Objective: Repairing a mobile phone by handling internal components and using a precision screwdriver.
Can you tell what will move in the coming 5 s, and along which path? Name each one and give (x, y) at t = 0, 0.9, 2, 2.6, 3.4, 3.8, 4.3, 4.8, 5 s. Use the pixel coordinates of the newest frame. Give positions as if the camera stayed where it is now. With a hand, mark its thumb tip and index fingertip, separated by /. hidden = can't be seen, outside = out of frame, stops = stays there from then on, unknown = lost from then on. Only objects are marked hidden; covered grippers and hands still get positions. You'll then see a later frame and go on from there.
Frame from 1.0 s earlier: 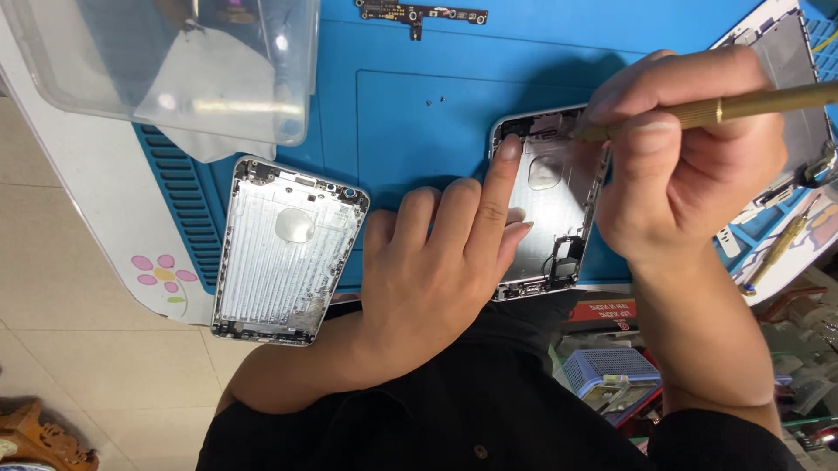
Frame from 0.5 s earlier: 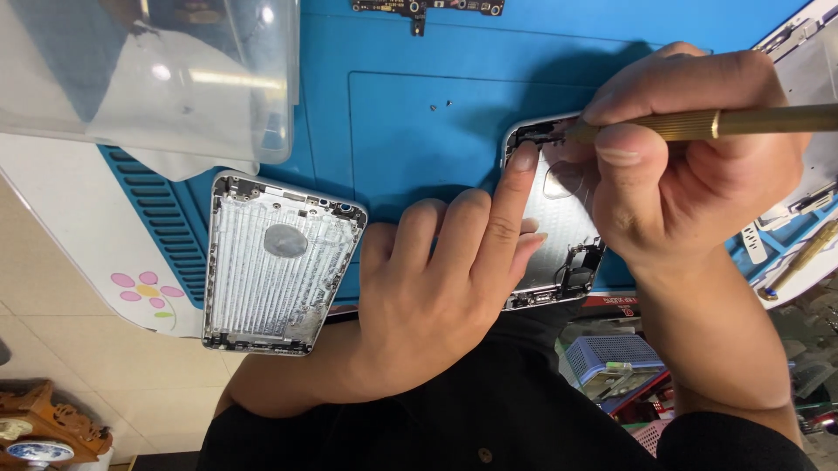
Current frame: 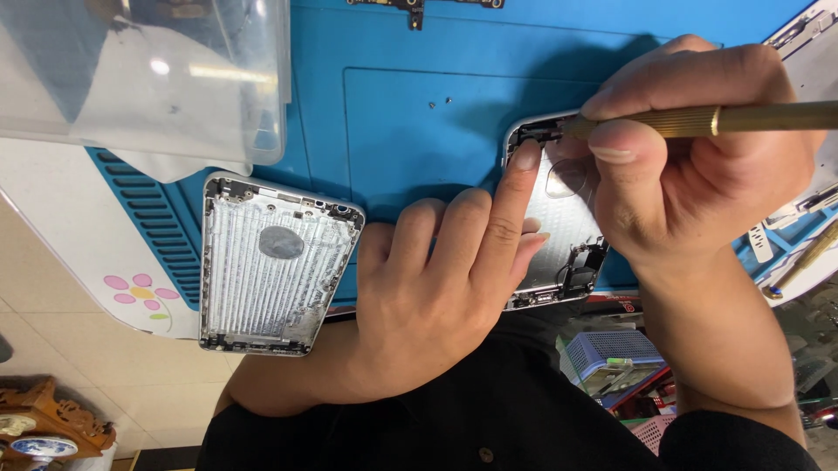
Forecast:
brass precision screwdriver: (714, 120) (707, 135) (672, 168) (595, 199) (550, 216) (526, 214) (576, 242) (828, 148) (673, 115)
left hand: (539, 228)/(529, 153) (535, 228)/(527, 153) (529, 237)/(521, 151) (522, 237)/(501, 171) (512, 252)/(496, 173) (514, 248)/(496, 174) (513, 259)/(496, 182) (526, 295)/(509, 263) (534, 299)/(508, 277)
right hand: (610, 133)/(637, 96) (612, 127)/(645, 96) (587, 168)/(588, 146) (600, 205)/(646, 212) (534, 239)/(612, 218) (509, 223)/(597, 217) (539, 239)/(583, 238) outside (662, 115)/(657, 87)

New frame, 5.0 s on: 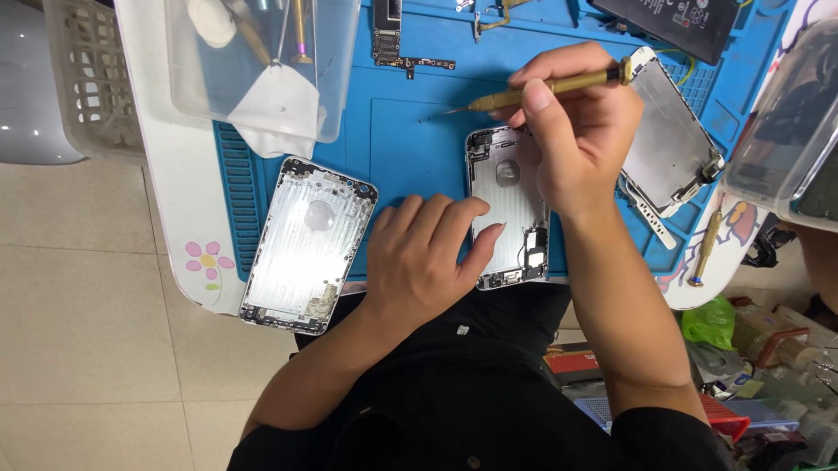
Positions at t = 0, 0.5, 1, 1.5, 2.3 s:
brass precision screwdriver: (543, 89) (528, 85) (519, 91) (584, 189) (567, 197)
tiny dark screw: (428, 119) (428, 119) (431, 108) (487, 192) (477, 212)
right hand: (537, 87)/(533, 78) (509, 83)/(510, 89) (497, 88)/(502, 86) (594, 178)/(578, 180) (567, 191)/(556, 191)

